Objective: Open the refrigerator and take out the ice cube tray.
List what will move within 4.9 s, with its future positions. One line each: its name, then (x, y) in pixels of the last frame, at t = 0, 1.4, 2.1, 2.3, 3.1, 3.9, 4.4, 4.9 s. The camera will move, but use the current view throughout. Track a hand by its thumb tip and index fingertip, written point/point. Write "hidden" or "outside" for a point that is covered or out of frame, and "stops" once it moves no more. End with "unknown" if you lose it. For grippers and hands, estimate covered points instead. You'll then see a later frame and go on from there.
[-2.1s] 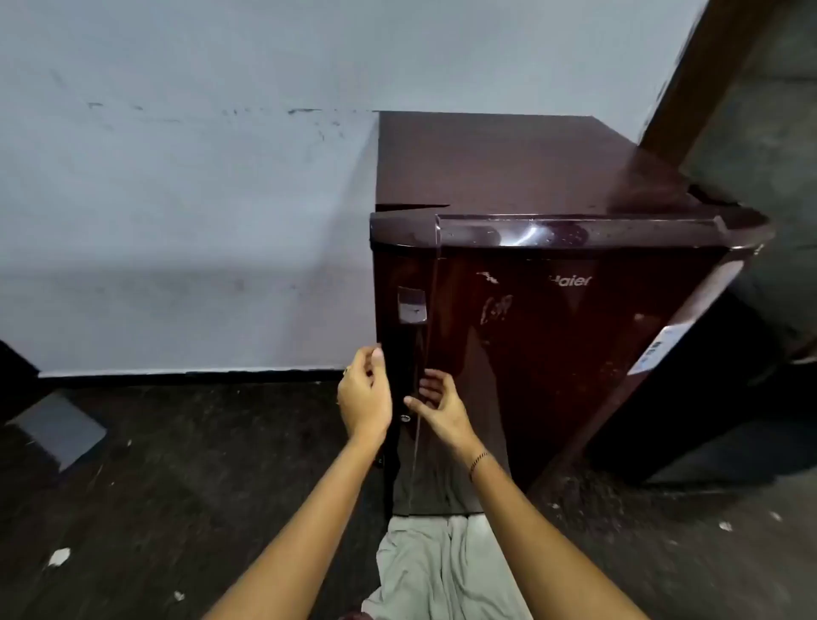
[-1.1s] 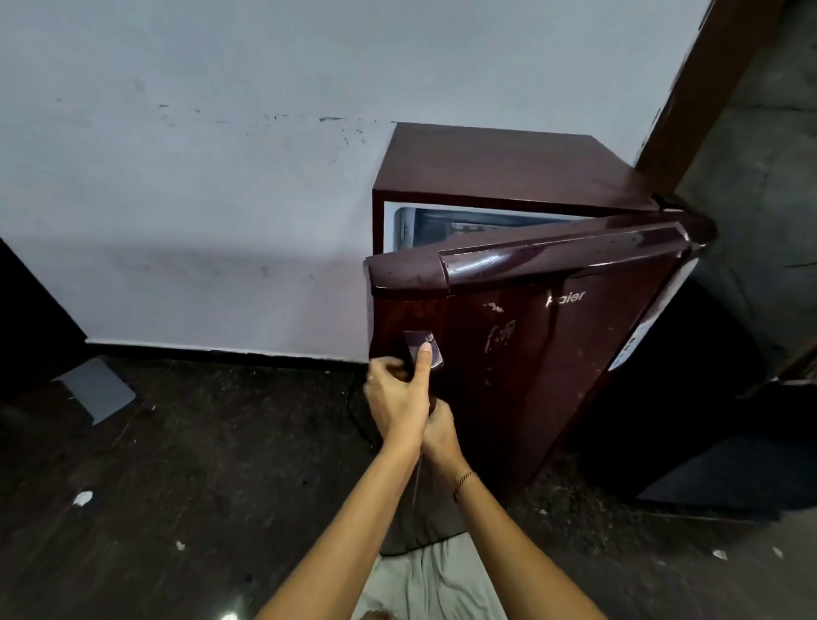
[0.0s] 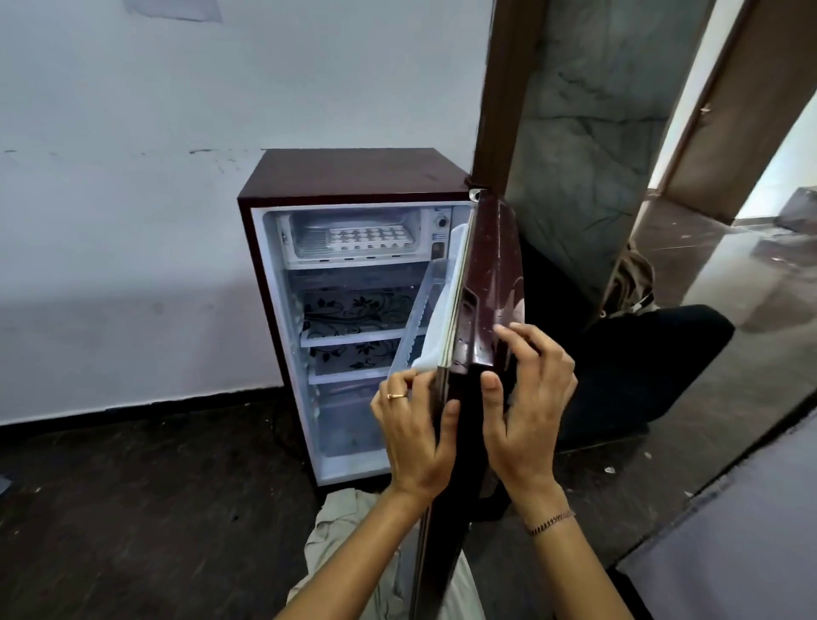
maroon refrigerator door: (470, 384) (518, 417) (534, 382) stops
white ice cube tray: (368, 238) (368, 238) (368, 238) (368, 238) (368, 238) (354, 240) (356, 256) (349, 301)
left hand: (447, 389)/(439, 376) (675, 351)/(682, 304) (392, 334)/(380, 308) (357, 319)/(347, 299) (336, 238)/(325, 232) (323, 242)/(318, 241) (317, 263)/(306, 261) (297, 307)/(286, 302)
right hand: (493, 362)/(499, 325) (732, 345)/(729, 327) (424, 331)/(419, 328) (393, 319)/(390, 321) (391, 234)/(398, 230) (392, 234)/(393, 237) (396, 241)/(404, 241) (396, 284)/(405, 284)

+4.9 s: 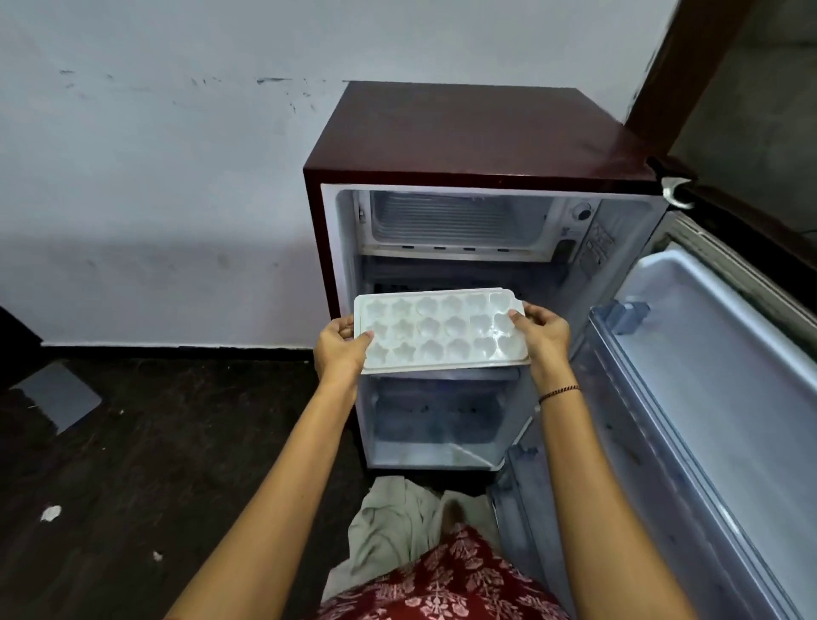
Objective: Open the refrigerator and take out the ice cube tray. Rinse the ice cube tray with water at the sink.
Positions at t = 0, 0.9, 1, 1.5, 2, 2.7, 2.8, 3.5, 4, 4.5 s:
white ice cube tray: (440, 330) (461, 543) (465, 570) outside outside hidden hidden hidden hidden hidden
left hand: (370, 332)/(355, 320) (363, 550)/(342, 525) (365, 573)/(343, 547) outside/(403, 605) outside outside outside unknown
right hand: (510, 311)/(520, 308) (556, 540)/(572, 514) (560, 576)/(580, 543) outside outside unknown

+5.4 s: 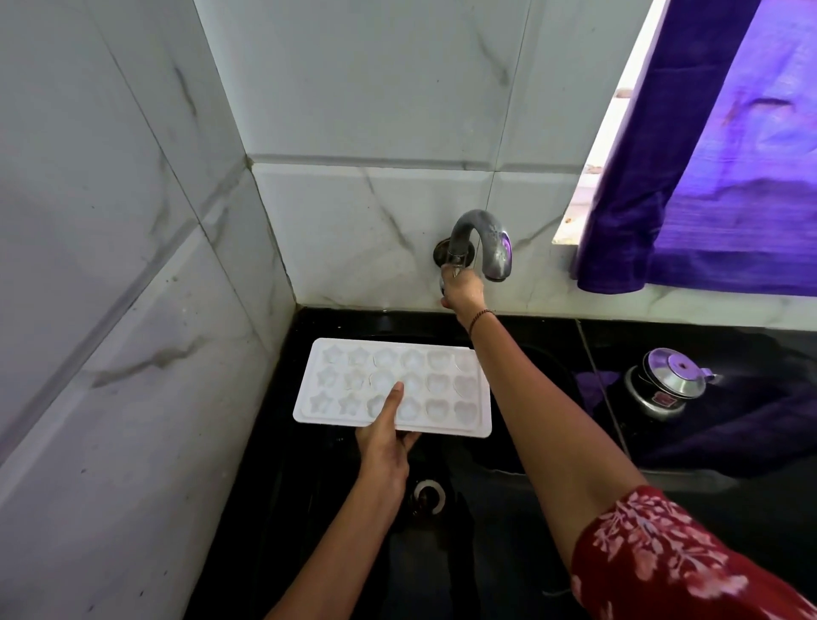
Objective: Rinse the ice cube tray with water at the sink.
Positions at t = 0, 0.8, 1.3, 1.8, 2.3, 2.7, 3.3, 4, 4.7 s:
white ice cube tray: (393, 386) (398, 404) (395, 404) (396, 391) (405, 371) (397, 370) (407, 366) (413, 351) (408, 349)
left hand: (407, 385)/(387, 379) (414, 405)/(390, 398) (412, 405)/(387, 397) (414, 393)/(392, 387) (436, 388)/(430, 382) (430, 388)/(420, 382) (442, 387)/(429, 380) (447, 373)/(430, 364) (438, 386)/(412, 371)
right hand: (446, 265)/(443, 276) (477, 347)/(476, 345) (490, 380)/(464, 370) (487, 382)/(463, 366) (478, 361)/(476, 358) (469, 380)/(471, 373) (450, 397)/(474, 369) (474, 403)/(488, 379) (447, 423)/(458, 400)

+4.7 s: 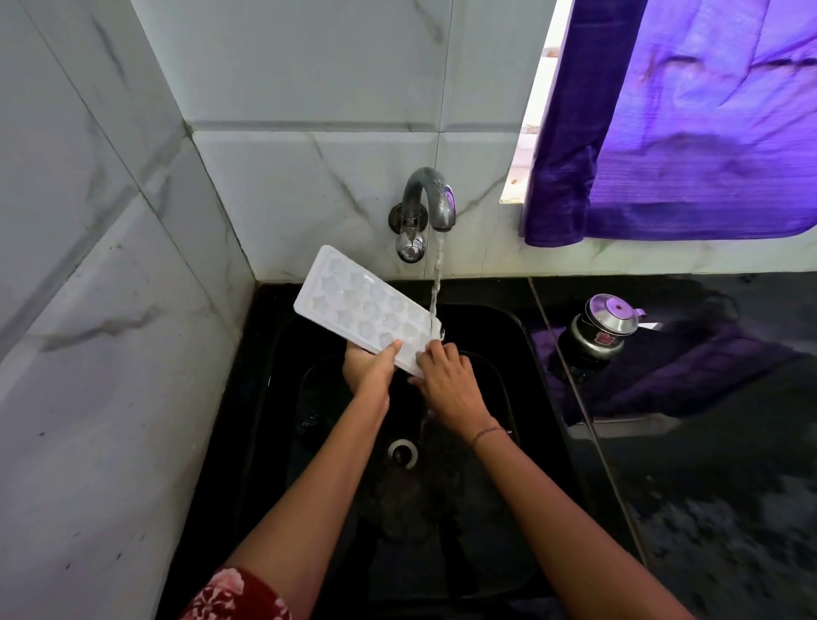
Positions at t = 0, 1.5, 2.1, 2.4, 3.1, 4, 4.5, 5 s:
white ice cube tray: (369, 311) (388, 349) (382, 336) (384, 331) (385, 313) (382, 340) (397, 361) (400, 349)
left hand: (400, 343)/(374, 332) (383, 365)/(377, 362) (388, 354)/(379, 349) (391, 349)/(380, 345) (395, 327)/(384, 321) (385, 357)/(368, 351) (373, 343)/(368, 348) (391, 368)/(393, 366)
right hand: (412, 377)/(421, 356) (441, 343)/(436, 335) (406, 369)/(428, 333) (411, 372)/(431, 326) (433, 339)/(437, 326) (423, 379)/(426, 357) (434, 351)/(435, 344) (423, 343)/(423, 336)

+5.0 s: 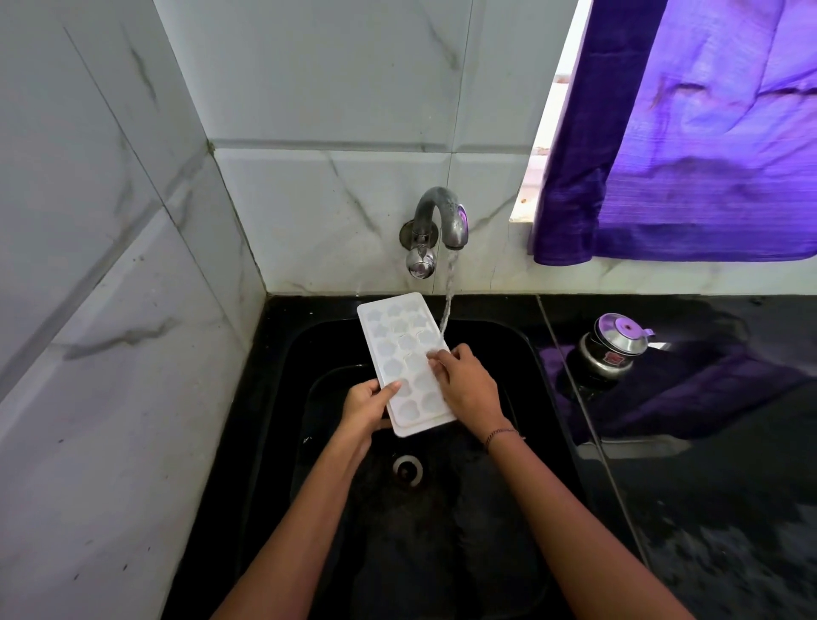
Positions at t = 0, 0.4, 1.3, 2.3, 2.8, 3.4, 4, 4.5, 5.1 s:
white ice cube tray: (408, 364) (417, 358) (435, 353) (445, 367) (412, 369) (405, 385) (415, 392) (425, 379) (435, 355)
left hand: (399, 383)/(401, 381) (399, 372)/(402, 372) (416, 365)/(418, 363) (425, 377)/(429, 372) (399, 391)/(386, 379) (391, 404)/(378, 393) (397, 411)/(391, 406) (404, 396)/(401, 392) (414, 374)/(410, 367)
right hand: (432, 359)/(432, 352) (436, 361)/(442, 349) (437, 363)/(440, 352) (429, 370)/(429, 357) (412, 396)/(408, 373) (434, 391)/(428, 374) (434, 382)/(436, 371) (440, 364)/(438, 342) (437, 345)/(440, 332)

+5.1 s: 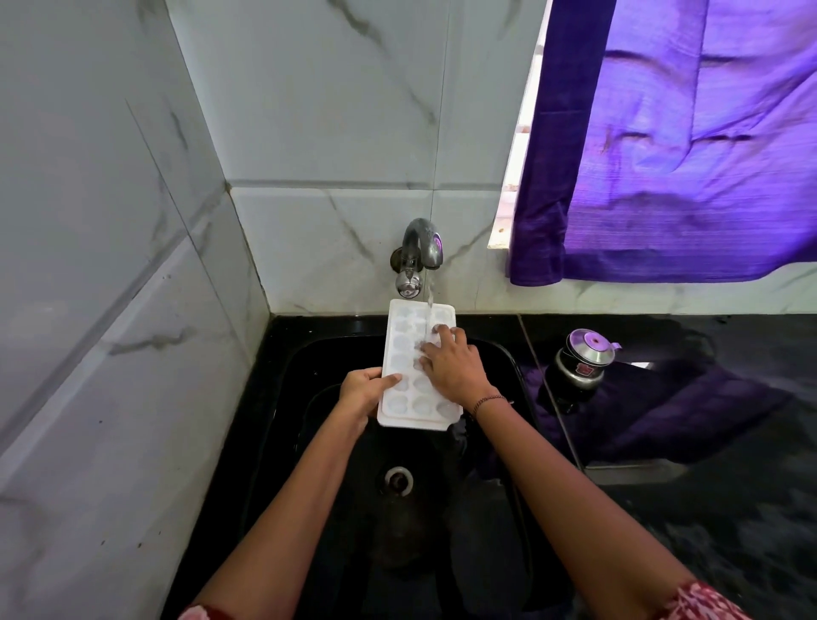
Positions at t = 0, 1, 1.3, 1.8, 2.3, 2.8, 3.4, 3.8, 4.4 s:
white ice cube tray: (420, 364) (435, 373) (428, 381) (408, 394) (402, 424) (408, 415) (419, 410) (424, 407) (430, 410)
left hand: (401, 380)/(397, 375) (418, 391)/(413, 384) (416, 401)/(409, 392) (392, 407)/(382, 383) (385, 438)/(372, 424) (393, 435)/(385, 425) (405, 428)/(397, 417) (409, 425)/(401, 414) (411, 424)/(406, 416)
right hand: (421, 355)/(425, 344) (417, 359)/(413, 349) (412, 369)/(406, 357) (431, 394)/(434, 375) (418, 403)/(419, 388) (425, 388)/(426, 377) (430, 375)/(426, 368) (425, 377)/(426, 366) (419, 377)/(417, 363)

